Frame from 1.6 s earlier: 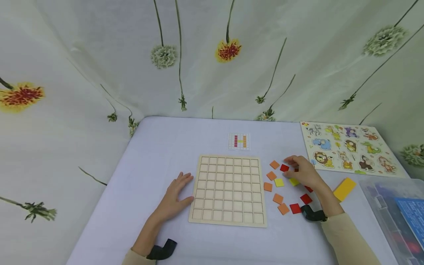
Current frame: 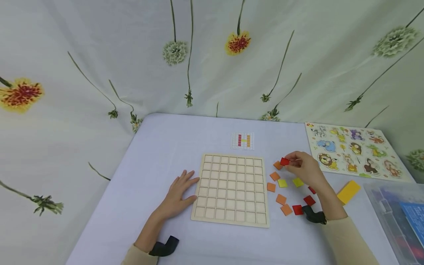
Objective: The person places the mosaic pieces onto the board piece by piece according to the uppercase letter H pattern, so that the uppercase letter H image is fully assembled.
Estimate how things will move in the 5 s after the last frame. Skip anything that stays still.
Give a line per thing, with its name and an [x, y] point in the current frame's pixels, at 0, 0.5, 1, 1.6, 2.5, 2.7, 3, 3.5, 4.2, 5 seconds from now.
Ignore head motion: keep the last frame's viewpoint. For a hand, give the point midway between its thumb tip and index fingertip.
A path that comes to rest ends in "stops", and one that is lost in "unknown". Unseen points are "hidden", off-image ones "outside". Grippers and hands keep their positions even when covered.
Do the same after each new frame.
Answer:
red square tile: [285, 161] [261, 154] [228, 161] [224, 167] stops
red square tile: hidden [302, 174] [302, 174] [302, 174] [302, 174] [302, 174] [302, 174] [302, 174] [303, 174] [277, 161]
right hand: [276, 163] [253, 155] [220, 163] [217, 168] [292, 163] [295, 166] [295, 169] [293, 174] [294, 175] [269, 163]

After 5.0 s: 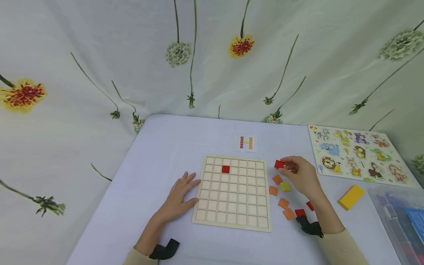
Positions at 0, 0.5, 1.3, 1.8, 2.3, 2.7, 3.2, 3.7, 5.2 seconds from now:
red square tile: [280, 164] [235, 170] [225, 177] stops
red square tile: [317, 193] [317, 193] [317, 193] [317, 193] [317, 193] [317, 193] [317, 193] [317, 193] [315, 183]
right hand: [271, 165] [228, 171] [217, 179] [227, 177] [284, 176] [307, 176] [311, 182] [308, 187] [305, 184]

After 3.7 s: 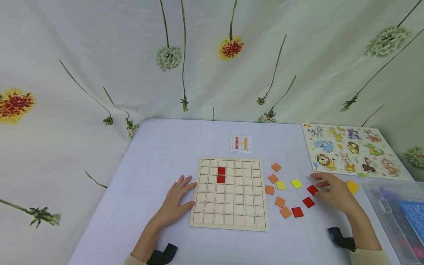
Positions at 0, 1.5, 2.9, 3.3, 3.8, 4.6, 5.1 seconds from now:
red square tile: [312, 190] [310, 180] [223, 185] [221, 188] stops
right hand: [303, 185] [300, 183] [215, 186] [214, 189] [216, 188] [296, 188] [301, 191]

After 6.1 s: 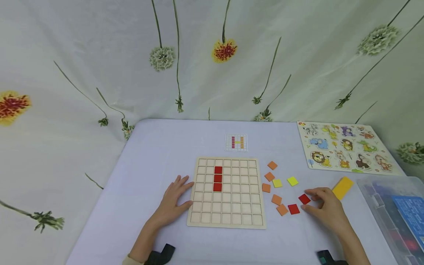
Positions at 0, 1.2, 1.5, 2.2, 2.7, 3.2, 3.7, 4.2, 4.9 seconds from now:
red square tile: [305, 199] [290, 186] [259, 181] [219, 194] stops
right hand: [295, 200] [282, 188] [251, 183] [211, 195] [210, 197] [214, 195] [262, 193] [288, 197] [284, 204]

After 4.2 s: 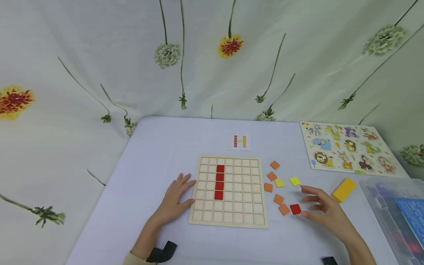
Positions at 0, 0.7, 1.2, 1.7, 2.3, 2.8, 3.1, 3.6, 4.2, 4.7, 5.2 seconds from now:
red square tile: [295, 209] [295, 209] [295, 209] [297, 206] [273, 192] [231, 196] [221, 201] [218, 205] stops
right hand: [290, 197] [285, 204] [286, 207] [288, 206] [265, 193] [225, 197] [215, 203] [212, 206] [243, 188] [280, 170] [283, 177]

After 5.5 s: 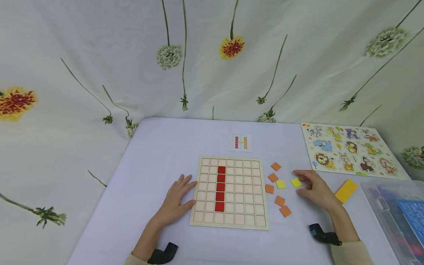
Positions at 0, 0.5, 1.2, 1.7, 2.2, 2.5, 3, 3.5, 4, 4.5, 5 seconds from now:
yellow square tile: [296, 183] [297, 182] [278, 175] [235, 184] [230, 187] stops
right hand: [286, 181] [287, 182] [269, 177] [227, 186] [221, 189] [222, 189] [249, 180] [278, 175] [275, 181] stops

